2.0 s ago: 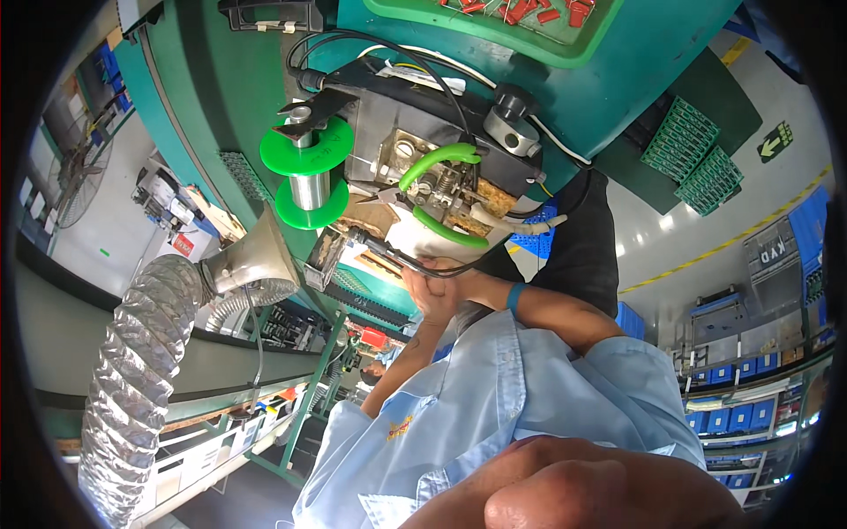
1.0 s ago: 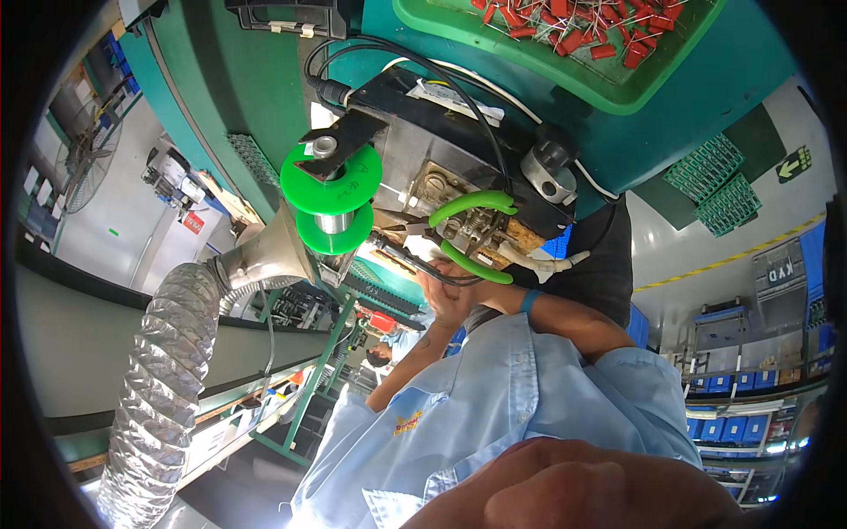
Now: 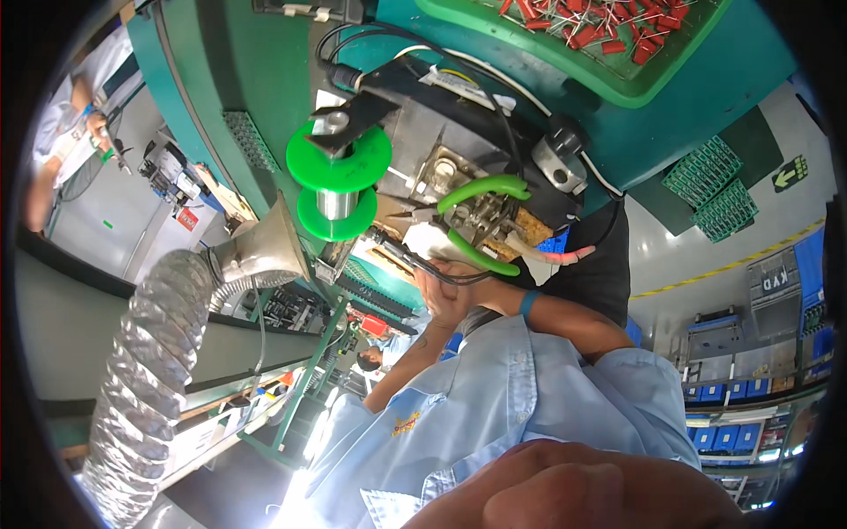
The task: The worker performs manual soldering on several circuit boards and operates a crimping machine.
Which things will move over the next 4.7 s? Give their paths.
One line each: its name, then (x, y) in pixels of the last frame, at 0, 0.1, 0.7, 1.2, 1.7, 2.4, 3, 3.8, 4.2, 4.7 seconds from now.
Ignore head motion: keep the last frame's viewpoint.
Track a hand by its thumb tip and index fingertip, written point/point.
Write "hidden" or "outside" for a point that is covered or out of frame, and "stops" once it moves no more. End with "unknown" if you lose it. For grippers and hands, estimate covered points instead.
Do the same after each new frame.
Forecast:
green circuit board panel: hidden hidden (300, 260) (300, 260) (307, 223) (385, 293) (404, 291) stops
left hand: (464, 279)/(448, 266) (464, 277)/(450, 261) (474, 289)/(440, 279) (325, 243)/(308, 249) (308, 218)/(296, 215) (373, 282)/(368, 279) (393, 283)/(387, 282) (395, 284)/(390, 284) (418, 324)/(427, 309) (425, 329)/(459, 318)
right hand: (436, 283)/(426, 280) (436, 277)/(426, 277) (457, 261)/(462, 258) (454, 256)/(450, 258) (456, 257)/(449, 258) (440, 256)/(443, 254) (439, 253)/(442, 251) (443, 256)/(445, 255) (457, 332)/(460, 328) (443, 332)/(469, 324)

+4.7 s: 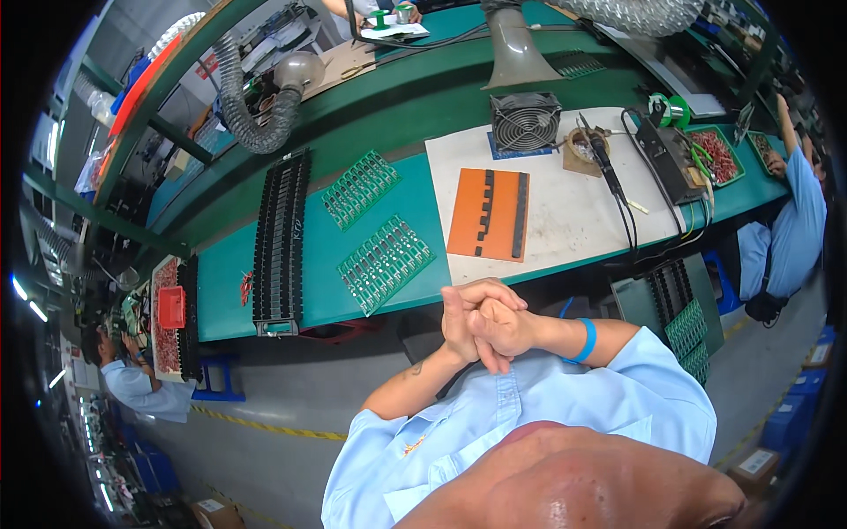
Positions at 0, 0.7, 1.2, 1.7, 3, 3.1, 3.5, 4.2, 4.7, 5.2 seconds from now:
green circuit board panel: (386, 263) (386, 263) (386, 263) (386, 263) (616, 324) (665, 318) (682, 288) stops
left hand: (443, 287)/(513, 310) (535, 310)/(522, 350) (517, 341)/(508, 364) (409, 297)/(383, 285) (548, 354)/(571, 321) (552, 355)/(568, 320) (479, 323)/(460, 327) stops
right hand: (463, 316)/(474, 354) (514, 260)/(487, 314) (492, 291)/(483, 302) (495, 252)/(493, 218) (634, 340)/(635, 331) (672, 332)/(673, 330) (684, 292)/(687, 296) (703, 302)/(705, 311) (677, 319)/(703, 330) (702, 315)/(706, 321)

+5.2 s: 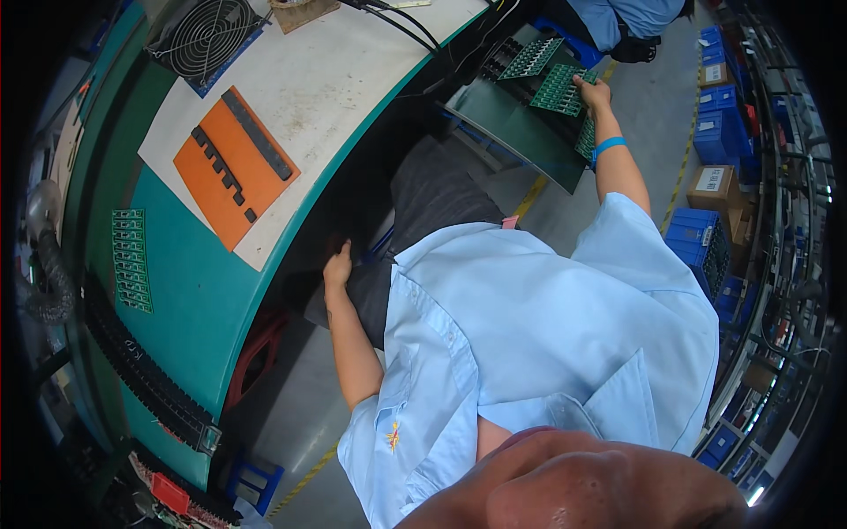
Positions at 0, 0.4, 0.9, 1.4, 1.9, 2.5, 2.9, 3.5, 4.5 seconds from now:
green circuit board panel: (588, 139) (588, 139) (588, 139) (588, 139) (599, 139) (593, 103) (576, 95) (573, 99) (567, 103)
right hand: (571, 79)/(578, 82) (571, 70)/(574, 77) (566, 66)/(571, 78) (583, 63)/(575, 80) (584, 125)/(615, 140) (608, 97)/(610, 104) (590, 83)/(592, 93) (591, 86)/(595, 96) (273, 125)/(255, 109)

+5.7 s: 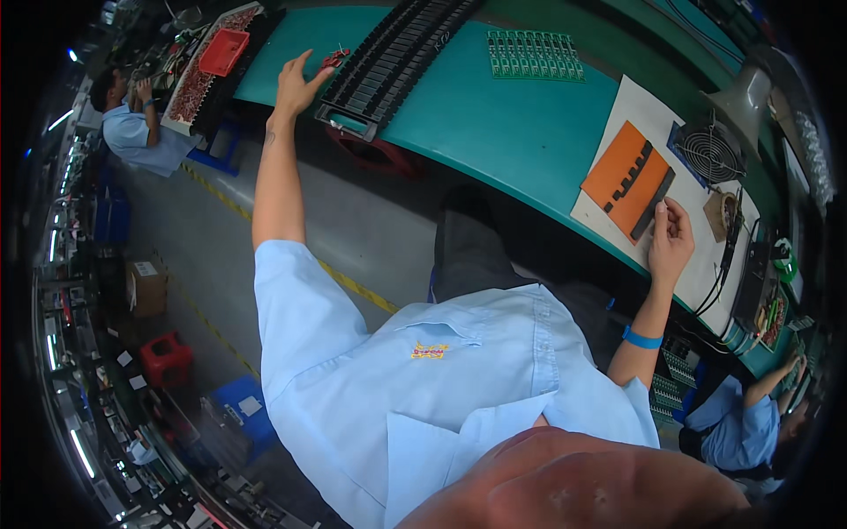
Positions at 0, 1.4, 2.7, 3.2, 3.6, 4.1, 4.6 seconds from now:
bunch of red capacitors: (333, 60) (523, 92) (547, 133) (546, 127) (522, 115) (491, 101) (491, 101)
left hand: (328, 70)/(309, 55) (525, 89)/(517, 88) (354, 53)/(354, 46) (554, 129)/(555, 112) (521, 111)/(523, 99) (518, 67)/(512, 20) (548, 43)/(533, 7)
right hand: (661, 206)/(662, 199) (656, 208)/(659, 201) (582, 136)/(580, 124) (606, 139)/(605, 130) (654, 222)/(656, 212) (662, 228)/(668, 218) (664, 228)/(668, 220)

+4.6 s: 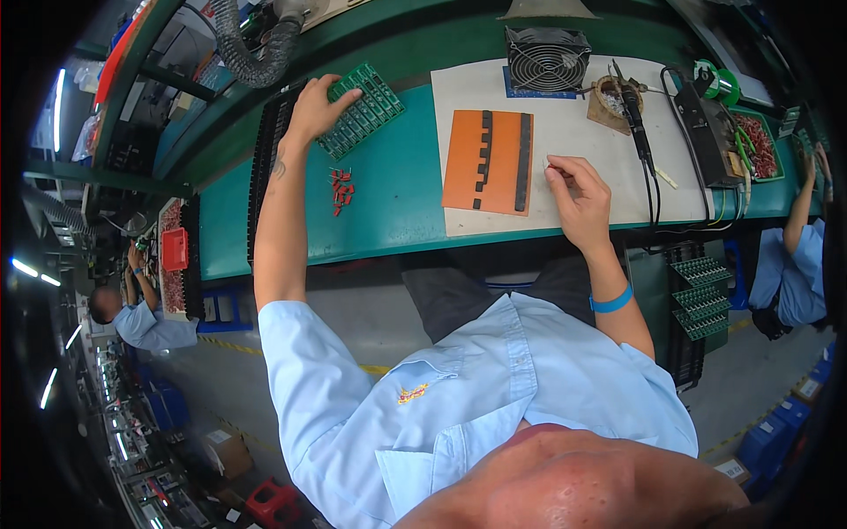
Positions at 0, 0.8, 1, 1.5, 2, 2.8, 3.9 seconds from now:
green circuit board panel: (355, 112) (482, 213) (487, 221) (486, 228) (485, 230) (471, 229) (415, 249)
red capacitor: hidden (553, 203) (475, 214) (475, 218) (471, 219) (452, 222) (367, 253)
left hand: (361, 100)/(335, 79) (459, 236)/(449, 204) (480, 250)/(475, 226) (487, 264)/(485, 246) (484, 266)/(483, 251) (473, 264)/(472, 249) (383, 283)/(388, 255)
right hand: (553, 174)/(552, 163) (557, 191)/(553, 166) (488, 224)/(480, 208) (484, 228)/(478, 212) (479, 229)/(475, 212) (460, 230)/(455, 217) (363, 183)/(360, 174)

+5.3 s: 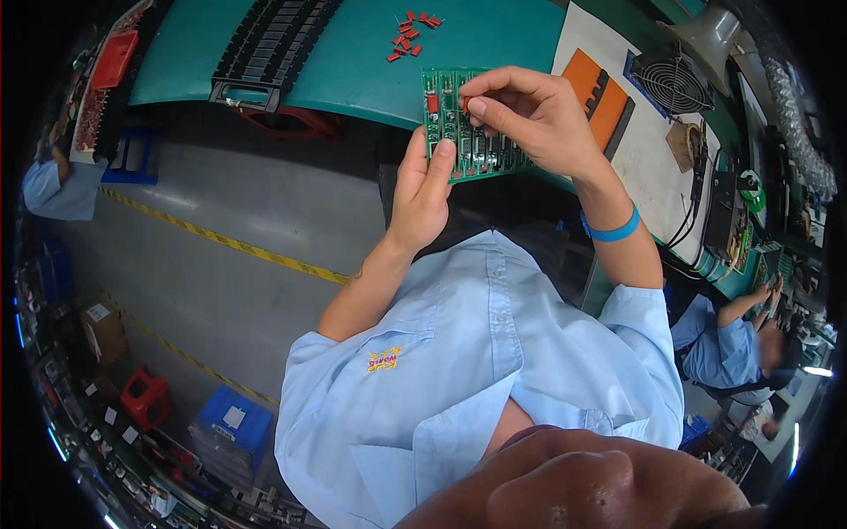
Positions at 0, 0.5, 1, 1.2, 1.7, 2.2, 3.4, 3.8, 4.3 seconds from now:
red capacitor: hidden hidden hidden (435, 101) (436, 102) (421, 108) (411, 113) stops
red capacitor: (464, 103) (466, 103) (464, 109) (466, 108) (467, 109) (437, 107) (429, 112) stops
right hand: (472, 111)/(462, 98) (475, 111)/(464, 97) (473, 114)/(463, 101) (475, 112)/(464, 99) (475, 113)/(465, 102) (446, 103)/(443, 90) (467, 123)/(461, 113) (466, 127)/(459, 117) (468, 127)/(463, 120)

